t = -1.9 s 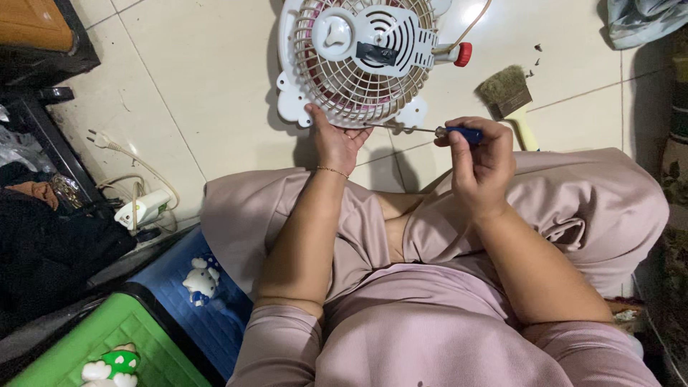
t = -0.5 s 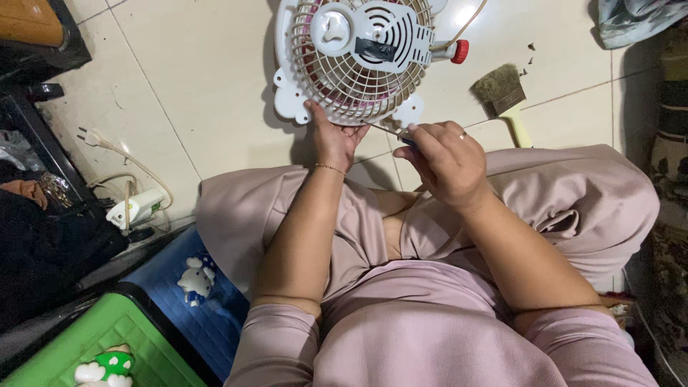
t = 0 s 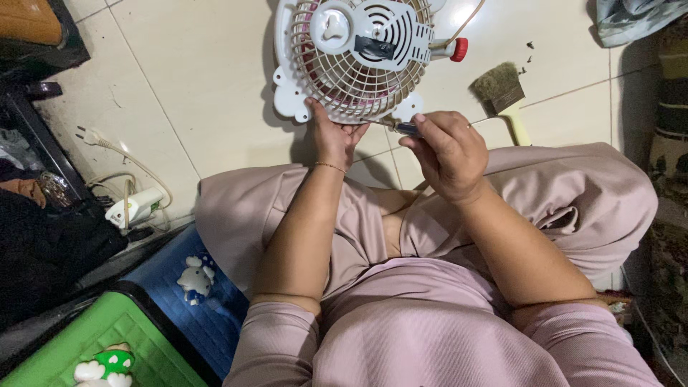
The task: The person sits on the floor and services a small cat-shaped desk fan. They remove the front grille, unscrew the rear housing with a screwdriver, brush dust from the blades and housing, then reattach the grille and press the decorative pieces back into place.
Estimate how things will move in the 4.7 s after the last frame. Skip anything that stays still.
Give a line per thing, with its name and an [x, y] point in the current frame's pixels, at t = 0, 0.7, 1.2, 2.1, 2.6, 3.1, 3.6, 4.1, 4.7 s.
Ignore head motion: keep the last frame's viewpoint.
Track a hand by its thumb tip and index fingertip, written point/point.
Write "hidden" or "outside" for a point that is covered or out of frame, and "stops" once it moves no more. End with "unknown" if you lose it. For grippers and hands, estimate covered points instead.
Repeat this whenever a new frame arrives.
right hand: [407, 132]/[418, 115] [406, 144]/[406, 132] [417, 136]/[436, 140] [404, 141]/[417, 140] [401, 147]/[412, 144] [396, 142]/[398, 131] [394, 140]/[408, 131] [391, 141]/[403, 134] [404, 140]/[404, 133]

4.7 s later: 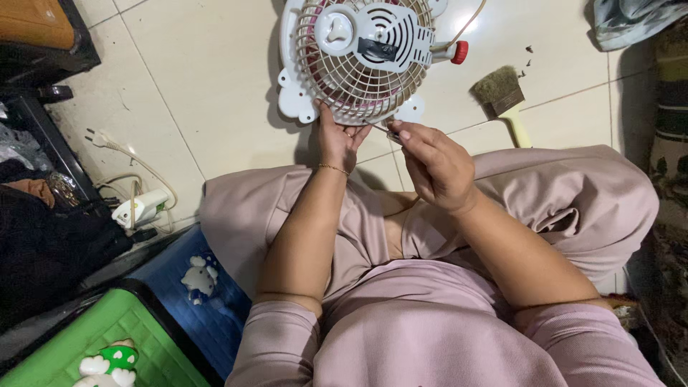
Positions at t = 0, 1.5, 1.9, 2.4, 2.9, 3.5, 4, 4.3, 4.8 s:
white cat-shaped desk fan: [359, 52] [343, 40] [343, 38] [343, 39] [344, 42] [340, 52] stops
blue-handled screwdriver: [391, 133] [620, 33] [583, 36] [579, 38] [534, 87] [473, 104] stops
left hand: [318, 102]/[342, 97] [361, 116]/[360, 109] [381, 121]/[368, 112] [383, 124]/[367, 111] [382, 123]/[374, 113] [377, 125]/[372, 121] stops
right hand: [406, 143]/[405, 134] [679, 33]/outside [615, 33]/[630, 29] [613, 32]/[625, 30] [604, 80]/[618, 82] [532, 88]/[541, 91] [528, 85]/[537, 86] stops

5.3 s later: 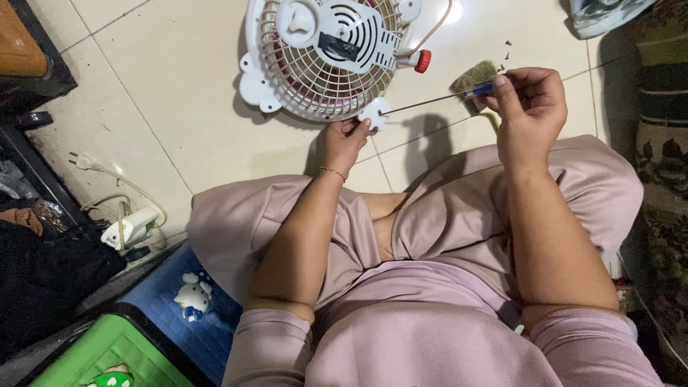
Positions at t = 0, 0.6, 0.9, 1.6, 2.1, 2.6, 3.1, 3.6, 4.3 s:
white cat-shaped desk fan: [325, 51] [325, 50] [322, 53] [333, 53] [336, 48] [337, 39] [339, 38] [341, 39] [333, 44]
blue-handled screwdriver: [456, 95] [458, 92] [442, 107] [410, 117] [410, 111] [415, 101] [421, 97] [418, 104] [411, 109]
left hand: [368, 121]/[363, 117] [368, 121]/[364, 117] [366, 124]/[362, 120] [372, 121]/[367, 118] [346, 113]/[342, 113] [262, 85]/[264, 81] [264, 82]/[265, 76] [263, 82]/[259, 72] [269, 85]/[266, 80]
right hand: [501, 77]/[512, 77] [504, 79]/[518, 80] [470, 107]/[486, 101] [411, 122]/[428, 113] [411, 111]/[429, 107] [426, 99]/[433, 94] [430, 91]/[446, 88] [429, 100]/[434, 96] [415, 110]/[429, 102]

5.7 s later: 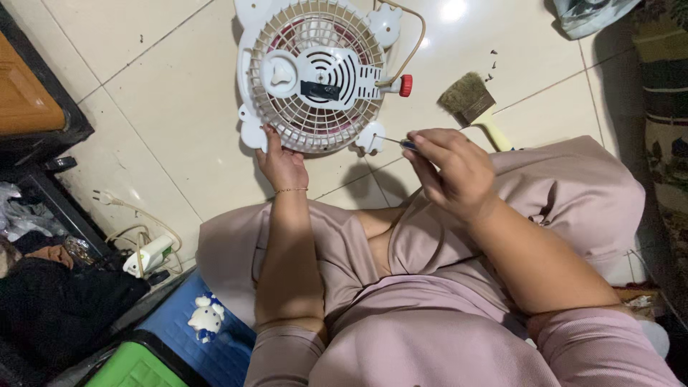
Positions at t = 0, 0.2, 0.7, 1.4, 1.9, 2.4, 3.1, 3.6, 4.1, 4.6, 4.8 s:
white cat-shaped desk fan: [315, 77] [312, 79] [306, 82] [307, 72] [303, 72] [305, 75] [314, 61] [316, 56] [319, 58] [326, 56] [327, 55]
blue-handled screwdriver: [403, 143] [432, 135] [531, 75] [531, 40] [533, 41] [446, 97] [431, 93] [433, 87] [427, 103] [399, 133] [395, 136]
left hand: [267, 129]/[264, 121] [264, 131]/[264, 121] [268, 139]/[267, 125] [374, 132]/[364, 99] [328, 142]/[347, 132] [354, 162]/[344, 167] [362, 145]/[356, 126] [370, 142]/[332, 99] [374, 142]/[329, 89] [379, 139]/[337, 85] [379, 136]/[339, 84]
right hand: [406, 148]/[421, 140] [437, 137]/[456, 132] [562, 68]/[583, 64] [546, 29]/[556, 28] [555, 28]/[569, 22] [494, 69]/[503, 63] [474, 66]/[480, 59] [474, 60]/[482, 51] [463, 85]/[475, 77] [417, 129]/[422, 127] [407, 135]/[411, 134]

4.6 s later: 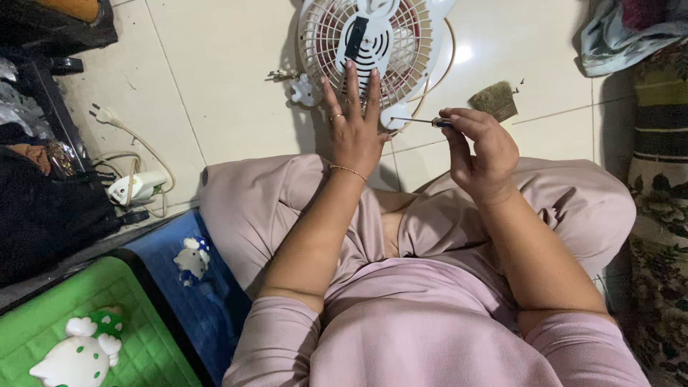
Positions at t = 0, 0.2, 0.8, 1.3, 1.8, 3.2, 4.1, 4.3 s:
left hand: [392, 137]/[374, 70] [392, 135]/[376, 70] [387, 126]/[379, 69] [379, 115]/[381, 69] [395, 130]/[381, 70] [396, 131]/[382, 72] [360, 112]/[383, 66] [364, 118]/[383, 70]
right hand: [446, 122]/[455, 118] [435, 125]/[444, 122] [431, 126]/[440, 122] [431, 123]/[441, 121] [422, 128]/[432, 122] [421, 129]/[432, 128] [420, 129]/[429, 118] [423, 129]/[431, 118]

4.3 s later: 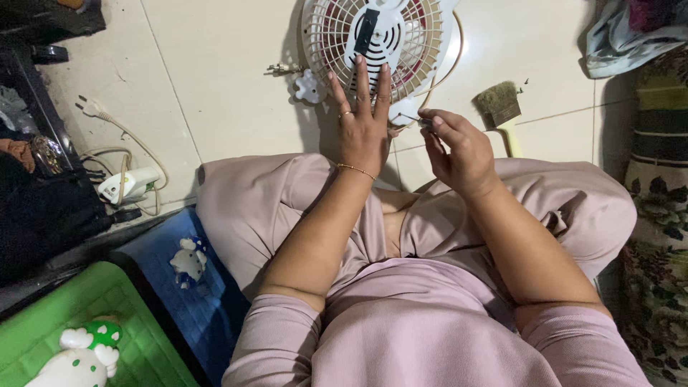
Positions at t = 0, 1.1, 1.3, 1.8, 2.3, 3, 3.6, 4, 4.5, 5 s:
blue-handled screwdriver: [423, 123] [415, 124] [418, 122] [420, 121] [413, 121] [415, 121] [427, 123] [420, 125] [414, 124] [600, 77]
left hand: [363, 113]/[385, 65] [399, 121]/[386, 64] [393, 116]/[388, 62] [385, 109]/[386, 62] [394, 118]/[389, 65] [397, 122]/[388, 64] [367, 106]/[386, 65] [386, 112]/[386, 64] [390, 116]/[382, 64] [314, 102]/[345, 57]
right hand: [425, 127]/[436, 118] [415, 126]/[423, 129] [414, 127]/[426, 124] [413, 125]/[430, 123] [415, 128]/[415, 122] [414, 125]/[423, 122] [427, 128]/[440, 124] [417, 130]/[425, 125] [410, 134]/[421, 128] [614, 77]/[631, 68]

